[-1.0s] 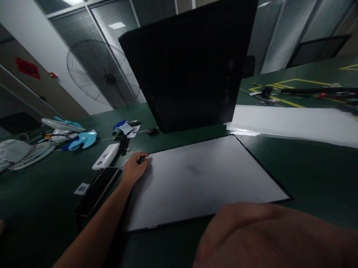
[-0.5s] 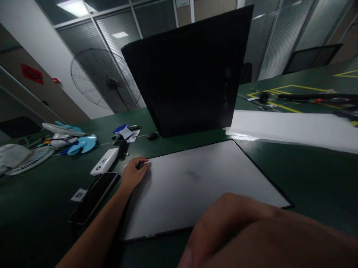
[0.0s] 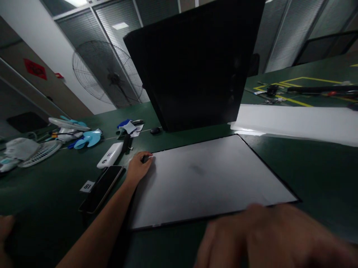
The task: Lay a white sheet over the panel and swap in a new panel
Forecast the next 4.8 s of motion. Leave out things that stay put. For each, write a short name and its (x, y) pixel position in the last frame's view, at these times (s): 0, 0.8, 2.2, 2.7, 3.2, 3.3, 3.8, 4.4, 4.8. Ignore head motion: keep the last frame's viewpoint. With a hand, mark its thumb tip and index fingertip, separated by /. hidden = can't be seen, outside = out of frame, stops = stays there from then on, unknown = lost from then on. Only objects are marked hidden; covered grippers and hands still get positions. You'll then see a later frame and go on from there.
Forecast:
translucent film sheet with tabs: (296, 124) (324, 126) (210, 181) (204, 181) stops
glossy white sheet: (299, 121) (299, 121) (299, 121) (299, 121) (299, 121) (299, 121) (323, 129) (322, 134) (323, 133)

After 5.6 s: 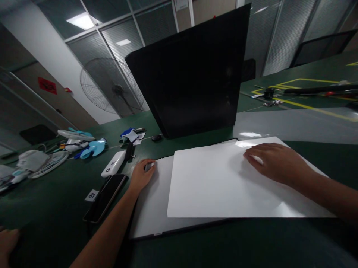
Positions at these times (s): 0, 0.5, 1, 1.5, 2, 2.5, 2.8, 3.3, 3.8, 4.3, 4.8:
glossy white sheet: (235, 177) (213, 188) (205, 187) stops
translucent glossy film sheet: (299, 125) (299, 125) (299, 125) (299, 125) (304, 125) (278, 119) (262, 115) (236, 171) (219, 172) (208, 183) (207, 186)
right hand: (246, 158)/(244, 156) (232, 180)/(221, 165) (249, 154)/(240, 151) (246, 158)/(236, 150) (266, 141)/(272, 132) unknown

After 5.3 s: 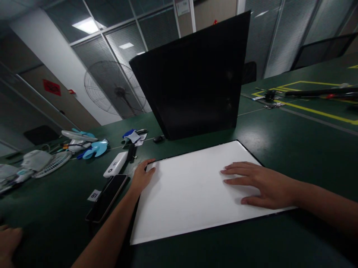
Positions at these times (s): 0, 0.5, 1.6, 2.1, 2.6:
glossy white sheet: (206, 188) (206, 188) (206, 183) (214, 163) (217, 162)
translucent glossy film sheet: (206, 188) (206, 188) (206, 183) (213, 163) (217, 162)
left hand: (153, 168)/(154, 161) (152, 169)/(154, 160) (149, 162)/(153, 161) (158, 170)/(161, 163) (163, 174)/(165, 167)
right hand: (245, 205)/(223, 183) (244, 231)/(214, 199) (258, 224)/(231, 214) (285, 175)/(263, 166) (266, 166)/(255, 158)

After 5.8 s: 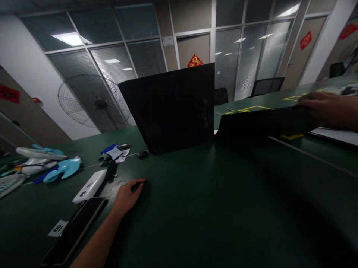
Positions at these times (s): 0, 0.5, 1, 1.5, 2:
glossy black panel: hidden hidden (232, 201) (188, 192) (188, 192)
left hand: (143, 183)/(146, 180) (143, 185)/(146, 181) (135, 177)/(141, 178) (142, 185)/(143, 177) (142, 184)/(144, 178)

